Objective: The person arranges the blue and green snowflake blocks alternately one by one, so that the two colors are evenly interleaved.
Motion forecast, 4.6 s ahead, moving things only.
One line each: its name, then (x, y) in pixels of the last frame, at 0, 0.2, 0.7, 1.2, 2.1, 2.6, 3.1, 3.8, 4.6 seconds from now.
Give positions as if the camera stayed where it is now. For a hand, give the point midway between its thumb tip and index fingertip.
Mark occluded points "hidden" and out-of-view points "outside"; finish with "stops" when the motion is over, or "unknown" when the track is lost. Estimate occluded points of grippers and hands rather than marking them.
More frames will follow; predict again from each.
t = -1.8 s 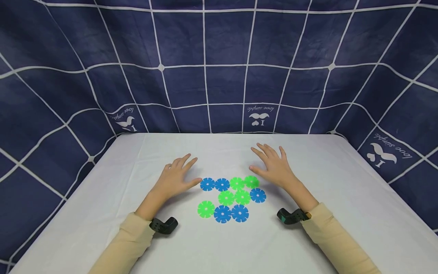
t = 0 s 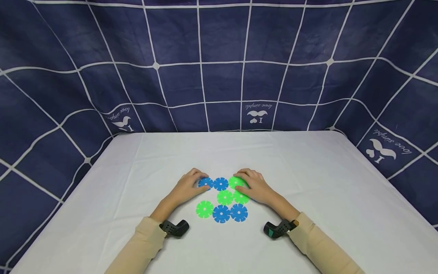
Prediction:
blue snowflake block: (205, 183) (206, 183) (204, 181) (194, 169) (176, 168) stops
green snowflake block: (236, 183) (236, 183) (237, 181) (236, 182) (236, 181) (236, 182) (236, 182) (236, 182) (226, 171)
left hand: (206, 184) (206, 184) (204, 179) (192, 166) (173, 166) (173, 168) stops

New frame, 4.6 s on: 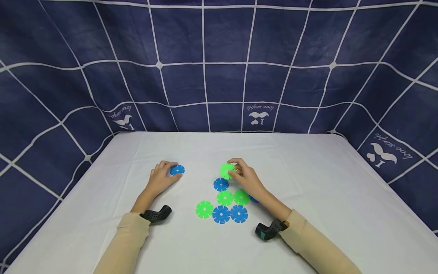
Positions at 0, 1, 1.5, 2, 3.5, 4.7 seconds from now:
green snowflake block: (228, 171) (196, 169) (194, 170) stops
right hand: (225, 168) (194, 166) (192, 169) (191, 170) (216, 172) (221, 186)

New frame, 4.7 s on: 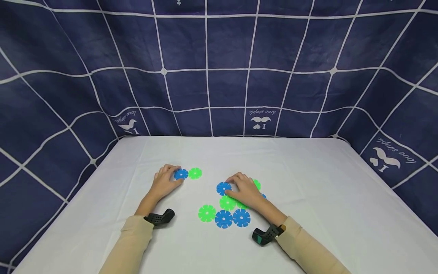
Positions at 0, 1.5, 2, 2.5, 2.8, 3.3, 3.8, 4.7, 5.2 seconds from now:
blue snowflake block: (224, 188) (225, 188) (225, 187) (225, 181) (224, 174) (214, 168) (210, 169) (211, 171) (212, 172)
right hand: (223, 190) (224, 188) (224, 187) (224, 180) (223, 172) (213, 165) (210, 168) (211, 172) (210, 175)

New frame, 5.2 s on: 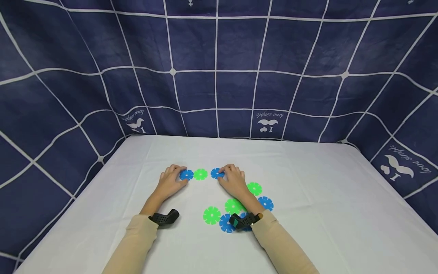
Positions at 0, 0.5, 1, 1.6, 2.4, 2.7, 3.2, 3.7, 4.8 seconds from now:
right hand: (215, 177) (214, 176) (213, 176) (213, 177) (212, 175) (209, 174) (205, 199) (204, 216) (205, 216)

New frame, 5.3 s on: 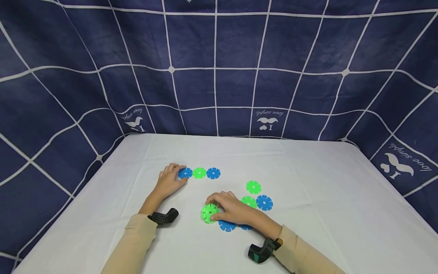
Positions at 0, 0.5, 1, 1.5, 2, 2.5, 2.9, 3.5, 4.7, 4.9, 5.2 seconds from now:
green snowflake block: (210, 213) (211, 213) (218, 199) (226, 184) (232, 174) (230, 175) stops
right hand: (204, 215) (204, 215) (211, 199) (221, 181) (230, 174) (228, 174) (227, 180) (226, 180) (225, 178) (224, 176) (220, 181)

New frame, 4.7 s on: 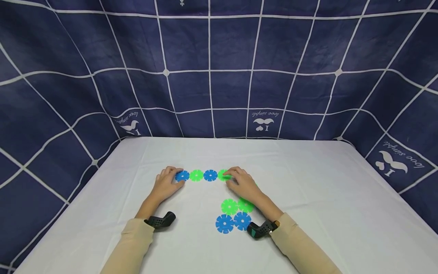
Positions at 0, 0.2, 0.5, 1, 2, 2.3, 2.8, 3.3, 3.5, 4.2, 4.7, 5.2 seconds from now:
blue snowflake block: (224, 224) (224, 224) (224, 224) (224, 224) (224, 224) (224, 223) (225, 222) (226, 220) (226, 219) (227, 204) (234, 174) (239, 172)
right hand: (222, 180) (220, 178) (217, 183) (219, 207) (219, 222) (220, 225) (222, 224) (222, 221) (222, 219) (222, 201) (230, 171) (238, 169)

